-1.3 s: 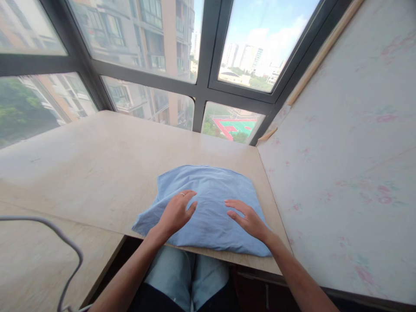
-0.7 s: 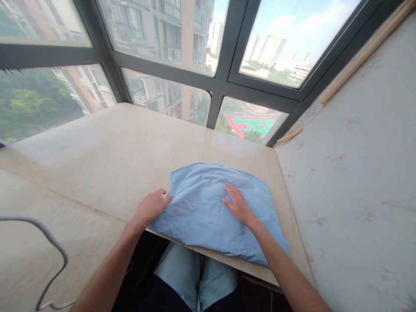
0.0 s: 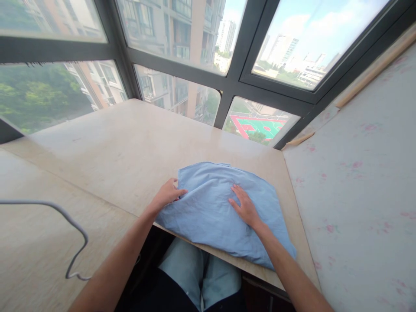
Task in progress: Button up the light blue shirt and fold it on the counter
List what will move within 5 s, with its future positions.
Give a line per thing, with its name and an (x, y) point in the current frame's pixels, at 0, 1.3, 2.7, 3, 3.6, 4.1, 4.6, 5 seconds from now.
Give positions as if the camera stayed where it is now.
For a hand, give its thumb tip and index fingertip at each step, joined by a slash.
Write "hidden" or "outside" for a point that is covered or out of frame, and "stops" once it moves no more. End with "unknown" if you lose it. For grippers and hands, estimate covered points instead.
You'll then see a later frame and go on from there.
light blue shirt: (225, 211) (226, 211) (228, 209) (225, 208) (227, 208) (228, 208) (231, 207) (234, 205)
left hand: (187, 190)/(178, 181) (205, 170)/(202, 160) (227, 170)/(228, 162) (237, 184)/(235, 174) stops
right hand: (231, 199)/(230, 188) (234, 195)/(233, 184) (253, 176)/(251, 171) (257, 178)/(254, 175) (261, 179)/(258, 180) (263, 179)/(260, 180) (273, 177)/(270, 182) (278, 178)/(275, 183)

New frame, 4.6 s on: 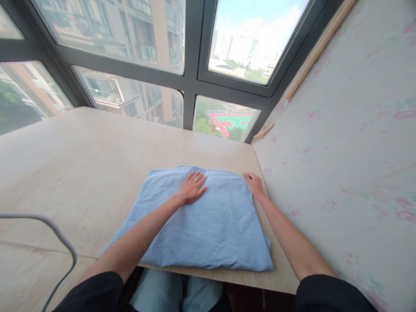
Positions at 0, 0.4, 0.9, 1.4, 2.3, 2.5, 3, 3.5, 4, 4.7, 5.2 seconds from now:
left hand: (207, 188)/(207, 177) (207, 187)/(206, 177) (207, 187)/(207, 177) (207, 187)/(207, 178) (206, 187)/(207, 178) (206, 187)/(207, 178) (213, 198)/(214, 185) (223, 212)/(221, 199) (224, 214)/(222, 200) (225, 216)/(224, 202) unknown
right hand: (244, 173)/(242, 178) (248, 173)/(247, 179) (249, 173)/(248, 177) (243, 178)/(243, 174) (229, 187)/(230, 180) (230, 187)/(232, 180) (229, 190)/(231, 181) (230, 206)/(234, 195) (231, 207)/(234, 196) (233, 210)/(235, 200) (233, 211)/(235, 199)

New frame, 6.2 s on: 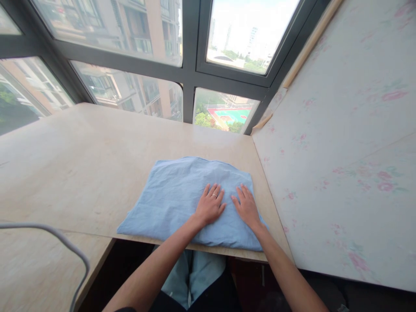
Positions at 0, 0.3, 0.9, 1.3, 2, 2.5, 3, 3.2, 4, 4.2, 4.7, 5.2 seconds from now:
right hand: (233, 197)/(236, 187) (233, 197)/(236, 188) (242, 195)/(239, 192) (242, 196)/(238, 195) (241, 195)/(237, 195) (219, 184)/(219, 180) (197, 176)/(202, 168) (197, 177)/(201, 168) (205, 173)/(210, 164) (211, 172)/(215, 163) (211, 172)/(217, 163) (219, 170)/(224, 164)

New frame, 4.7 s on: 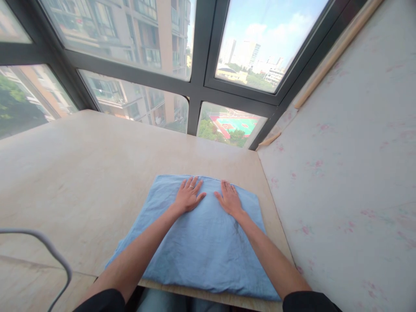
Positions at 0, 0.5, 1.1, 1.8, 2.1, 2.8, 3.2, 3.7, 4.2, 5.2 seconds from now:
right hand: (215, 192)/(222, 181) (223, 190)/(229, 182) (227, 190)/(232, 183) (227, 189)/(233, 182) (227, 189)/(233, 182) (227, 189)/(233, 182) (229, 192)/(228, 184) (232, 200)/(226, 197) (235, 225)/(228, 219) (215, 255)/(210, 239)

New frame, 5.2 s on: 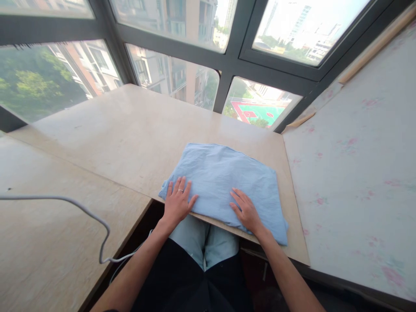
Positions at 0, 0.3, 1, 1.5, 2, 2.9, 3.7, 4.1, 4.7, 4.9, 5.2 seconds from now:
light blue shirt: (226, 189) (226, 189) (226, 189) (226, 189) (226, 189) (226, 189) (226, 189) (226, 189) (226, 189) (224, 182) (225, 179)
left hand: (195, 195)/(190, 181) (163, 183)/(152, 173) (156, 180)/(154, 173) (174, 180)/(170, 170) (156, 172)/(157, 176) (160, 179)/(164, 181) (150, 171)/(151, 174) (166, 162)/(160, 151) (211, 149)/(210, 142) (212, 149)/(210, 144) (212, 149)/(209, 147)
right hand: (232, 203)/(229, 192) (232, 204)/(229, 192) (232, 204)/(229, 193) (232, 204)/(229, 192) (232, 204)/(229, 193) (232, 203)/(229, 193) (232, 203)/(229, 192) (237, 196)/(233, 187) (242, 161)/(246, 154) (245, 160)/(246, 155) (246, 162)/(250, 162)

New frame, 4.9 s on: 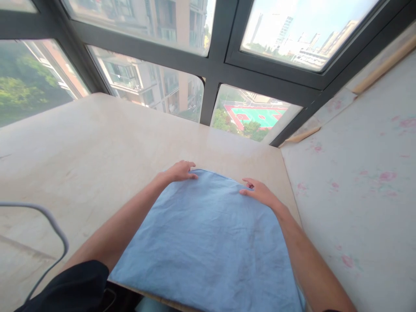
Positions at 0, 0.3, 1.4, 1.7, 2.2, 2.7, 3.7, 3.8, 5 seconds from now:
light blue shirt: (211, 238) (211, 235) (210, 254) (211, 255) (211, 253) (211, 254) (213, 256) (213, 254) (210, 241)
left hand: (197, 178)/(195, 168) (196, 179)/(193, 176) (176, 214)/(190, 215) (173, 217)/(185, 216) (183, 217)/(194, 211) (185, 215)/(193, 212) (190, 189)/(198, 187) (191, 180)/(199, 176) (214, 189)/(210, 175)
right hand: (241, 191)/(241, 181) (241, 193)/(247, 192) (256, 209)/(250, 199) (253, 224)/(245, 201) (231, 204)/(231, 198) (237, 201)/(235, 195) (241, 187)/(240, 189) (240, 184)/(239, 187) (241, 196)/(245, 184)

